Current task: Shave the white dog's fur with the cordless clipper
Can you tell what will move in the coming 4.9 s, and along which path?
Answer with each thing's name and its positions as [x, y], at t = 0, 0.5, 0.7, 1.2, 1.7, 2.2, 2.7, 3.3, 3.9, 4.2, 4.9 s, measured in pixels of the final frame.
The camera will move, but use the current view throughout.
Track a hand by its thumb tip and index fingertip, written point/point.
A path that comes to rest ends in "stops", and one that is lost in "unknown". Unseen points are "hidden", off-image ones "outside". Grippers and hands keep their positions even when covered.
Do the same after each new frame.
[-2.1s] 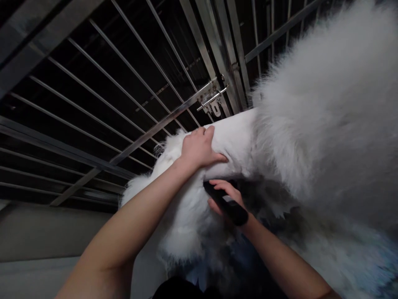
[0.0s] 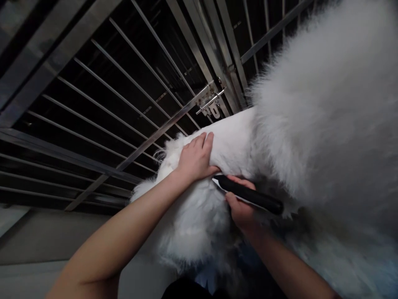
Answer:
black and white cordless clipper: [248, 194] [236, 189] [246, 195] [232, 189] [242, 190] [228, 192] [229, 186] [225, 189] [237, 190] [231, 191] [234, 189]
left hand: [216, 167]/[212, 133] [216, 167]/[212, 133] [217, 166]/[212, 133] [215, 165]/[212, 133] [216, 164]/[212, 134] [215, 161]/[205, 143] [213, 156]/[204, 151] stops
right hand: [225, 192]/[234, 183] [220, 192]/[224, 186] [226, 190]/[233, 181] [215, 195]/[221, 186] [221, 189]/[228, 181] [213, 193]/[220, 184] [211, 194]/[216, 185] [210, 196]/[214, 187] [216, 196]/[218, 184] [213, 199]/[213, 188] [214, 194]/[218, 184]

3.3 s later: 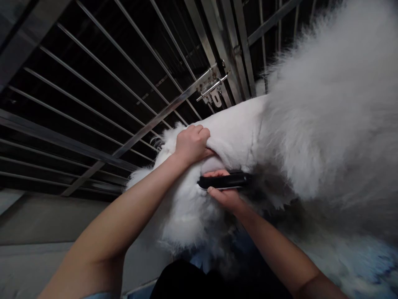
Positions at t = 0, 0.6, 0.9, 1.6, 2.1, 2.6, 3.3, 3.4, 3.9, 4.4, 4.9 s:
black and white cordless clipper: [224, 181] [236, 182] [229, 183] [233, 181] [218, 181] [243, 183] [232, 192] [228, 199] [222, 201] [236, 189] [227, 182]
right hand: [208, 187]/[213, 178] [214, 187]/[217, 176] [211, 191]/[212, 180] [212, 185]/[217, 176] [205, 197]/[206, 186] [220, 191]/[224, 182] [214, 194]/[214, 184] [213, 196]/[213, 186] [217, 204]/[211, 195] [218, 191]/[219, 180] [210, 189]/[214, 183]

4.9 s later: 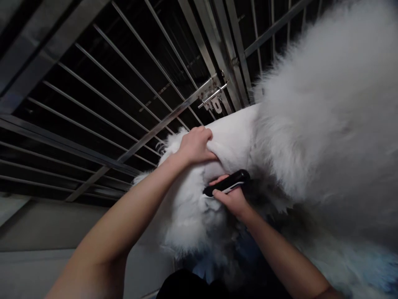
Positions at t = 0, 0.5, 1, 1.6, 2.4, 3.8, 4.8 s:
black and white cordless clipper: [227, 184] [242, 186] [236, 180] [242, 179] [232, 182] [232, 175] [225, 175]
left hand: [217, 154]/[210, 142] [224, 153]/[212, 127] [229, 152]/[214, 129] [231, 151]/[215, 129] [229, 153]/[214, 130] [231, 156]/[219, 127] [231, 155]/[218, 128]
right hand: [211, 191]/[215, 185] [216, 183]/[228, 175] [216, 179]/[228, 168] [217, 178]/[231, 168] [211, 180]/[223, 170] [209, 171]/[221, 161] [205, 173]/[213, 163]

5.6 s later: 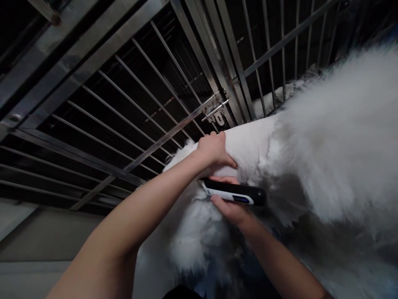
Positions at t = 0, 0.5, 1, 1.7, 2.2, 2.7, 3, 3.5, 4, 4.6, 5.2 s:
black and white cordless clipper: [233, 193] [256, 201] [236, 196] [235, 198] [245, 204] [245, 199] [244, 199] [229, 202] [234, 196] [237, 202] [225, 205]
left hand: [236, 167]/[222, 139] [221, 177]/[225, 136] [221, 166]/[218, 139] [226, 161]/[220, 140] [226, 159]/[221, 140] [228, 157]/[223, 139] [229, 158]/[223, 139] [230, 157]/[223, 139] [230, 157]/[223, 139] [233, 156]/[225, 137] [234, 156]/[225, 138]
right hand: [210, 194]/[217, 181] [231, 197]/[240, 187] [216, 202]/[219, 188] [217, 205]/[221, 191] [223, 203]/[232, 192] [223, 202]/[231, 190] [220, 204]/[227, 190] [214, 210]/[217, 197] [219, 205]/[222, 193] [217, 204]/[225, 194] [209, 215]/[212, 202]

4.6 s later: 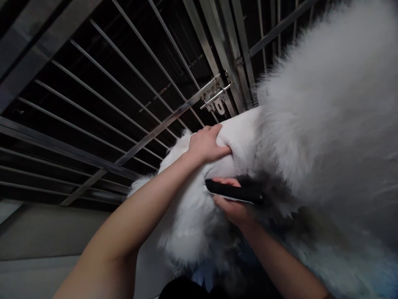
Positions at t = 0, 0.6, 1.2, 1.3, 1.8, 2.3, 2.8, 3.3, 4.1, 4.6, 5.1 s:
black and white cordless clipper: [234, 192] [223, 195] [223, 191] [223, 194] [226, 189] [234, 195] [235, 190] [229, 184] [230, 191] [236, 190] [240, 194]
left hand: [231, 147]/[222, 128] [231, 148]/[222, 129] [230, 147]/[222, 128] [230, 147]/[221, 129] [229, 146]/[221, 128] [216, 176]/[220, 138] [218, 163]/[210, 132] [220, 163]/[210, 135] stops
right hand: [215, 195]/[223, 185] [208, 206]/[210, 193] [208, 203]/[211, 191] [208, 207]/[207, 195] [212, 199]/[212, 188] [212, 196]/[220, 188] [214, 189]/[224, 182] [211, 188]/[215, 180] [210, 191]/[218, 183] [212, 191]/[220, 182] [217, 194]/[223, 184]

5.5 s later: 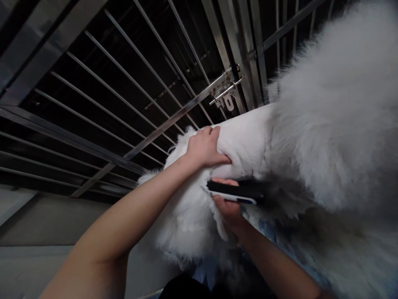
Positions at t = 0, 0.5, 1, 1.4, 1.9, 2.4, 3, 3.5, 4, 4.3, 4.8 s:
black and white cordless clipper: [234, 193] [222, 193] [245, 185] [232, 190] [244, 191] [241, 190] [230, 192] [224, 193] [227, 200] [227, 203] [237, 200]
left hand: [229, 159]/[220, 130] [229, 159]/[219, 130] [229, 158]/[219, 130] [228, 157]/[219, 130] [209, 180]/[212, 150] [210, 172]/[201, 140] stops
right hand: [216, 194]/[222, 183] [213, 201]/[215, 188] [221, 195]/[223, 183] [216, 199]/[218, 187] [224, 196]/[230, 186] [215, 191]/[222, 183] [208, 196]/[215, 185] [205, 205]/[208, 193] [210, 204]/[211, 193] [210, 207]/[211, 195] [218, 205]/[219, 193]

